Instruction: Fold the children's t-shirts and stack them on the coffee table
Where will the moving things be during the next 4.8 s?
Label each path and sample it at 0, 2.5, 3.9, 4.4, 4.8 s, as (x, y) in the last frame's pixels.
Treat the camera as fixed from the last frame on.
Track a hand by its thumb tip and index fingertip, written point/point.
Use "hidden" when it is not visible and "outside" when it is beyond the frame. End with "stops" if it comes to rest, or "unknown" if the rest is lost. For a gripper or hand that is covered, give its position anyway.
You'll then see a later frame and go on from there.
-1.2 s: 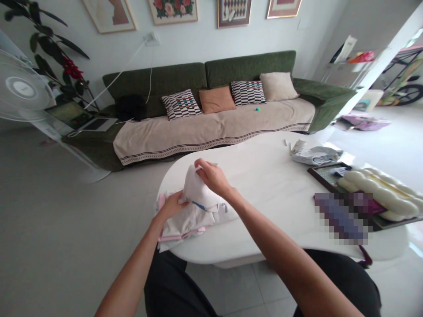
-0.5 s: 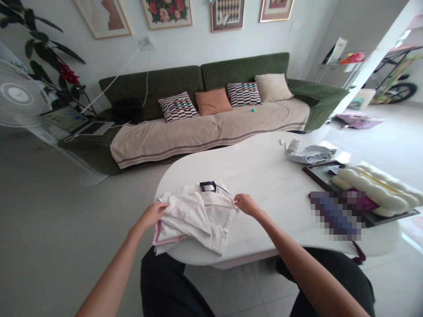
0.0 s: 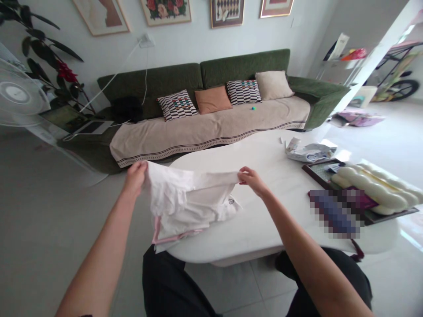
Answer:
white t-shirt with colorful print: (185, 192) (269, 188) (250, 203) (253, 201) (254, 201)
white jersey with navy trim: (223, 207) hidden (181, 208) stops
right hand: (238, 176)/(237, 177) (270, 205)/(265, 204) (257, 180)/(255, 178) (275, 183)/(275, 175) (276, 197)/(279, 188)

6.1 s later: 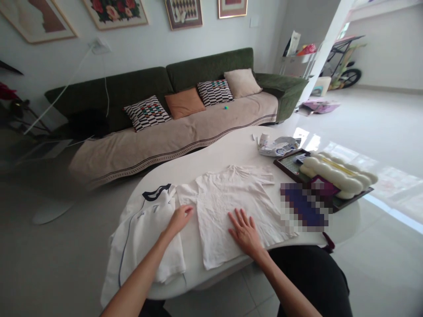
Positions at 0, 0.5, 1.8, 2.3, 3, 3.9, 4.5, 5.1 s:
left hand: (192, 212)/(193, 209) (185, 191)/(182, 190) (220, 171)/(220, 171) (220, 193)/(217, 183) (221, 192)/(218, 181) (227, 196)/(226, 188) (215, 182)/(212, 179) (214, 181)/(215, 179)
right hand: (230, 228)/(229, 214) (201, 261)/(202, 241) (241, 247)/(237, 246) (244, 257)/(238, 248) (246, 291)/(235, 270) (255, 169)/(254, 167) (248, 215)/(246, 208) (263, 232)/(262, 234)

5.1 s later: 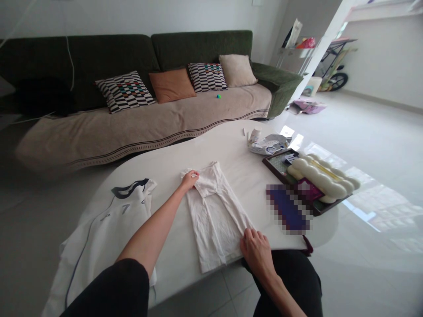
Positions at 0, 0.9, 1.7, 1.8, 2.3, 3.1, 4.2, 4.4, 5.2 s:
white t-shirt with colorful print: (215, 216) (214, 218) (214, 218) (214, 218) (217, 240) (213, 204) (211, 204) (211, 210) (210, 222)
left hand: (198, 179)/(200, 176) (219, 183)/(219, 173) (210, 283)/(218, 247) (199, 285)/(214, 254) (200, 312)/(217, 290) (192, 190)/(191, 184) (182, 252)/(192, 248) (188, 250)/(211, 254) (191, 240)/(184, 224)
right hand: (246, 238)/(245, 240) (228, 219)/(220, 208) (260, 267)/(241, 243) (258, 261)/(238, 243) (262, 271)/(249, 269) (224, 183)/(222, 178) (199, 233)/(193, 228) (198, 221)/(194, 223) (241, 230)/(236, 229)

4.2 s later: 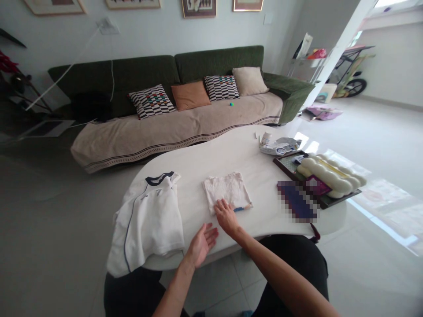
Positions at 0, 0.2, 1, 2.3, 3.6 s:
white t-shirt with colorful print: (227, 193) (228, 196) (227, 205) (227, 208) (245, 157)
left hand: (206, 224)/(213, 225) (210, 224)/(228, 230) (213, 215)/(206, 205) (202, 210)/(201, 200) (199, 215)/(200, 207)
right hand: (219, 213)/(213, 210) (219, 201)/(215, 203) (255, 209)/(250, 210) (216, 212)/(223, 197) (238, 155)/(244, 152)

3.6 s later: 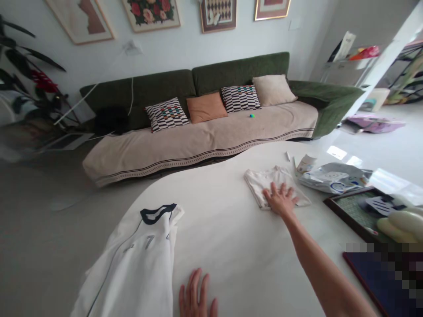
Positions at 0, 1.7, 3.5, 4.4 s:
white jersey with navy trim: (135, 269) (152, 283) (211, 170) (240, 233)
left hand: (204, 293)/(206, 275) outside unknown
right hand: (266, 187)/(274, 181) outside unknown

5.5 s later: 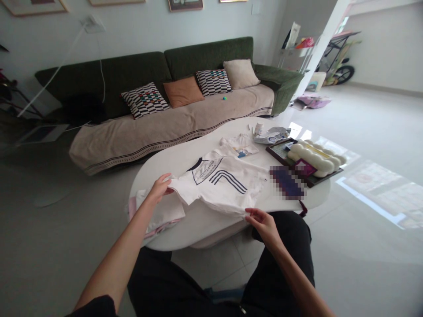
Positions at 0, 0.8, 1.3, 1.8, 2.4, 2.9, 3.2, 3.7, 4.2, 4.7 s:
white jersey with navy trim: (221, 183) (234, 160) (219, 122) (217, 184) (219, 186) (222, 186) (222, 183) (228, 183) (223, 191) (225, 188)
left hand: (173, 182)/(174, 176) (124, 122)/(133, 117) (127, 92)/(134, 87) (176, 175)/(175, 173) (179, 179)/(176, 177) (176, 179)/(171, 178) (174, 175)/(172, 175) (192, 157)/(190, 156) (186, 167)/(185, 166) (211, 176)/(208, 168)
right hand: (247, 217)/(246, 212) (334, 105)/(332, 97) (321, 75)/(311, 74) (219, 239)/(215, 241) (257, 178)/(254, 178) (216, 236)/(207, 209) (229, 230)/(214, 224) (234, 207)/(235, 207) (223, 219)/(224, 217) (231, 208)/(231, 211)

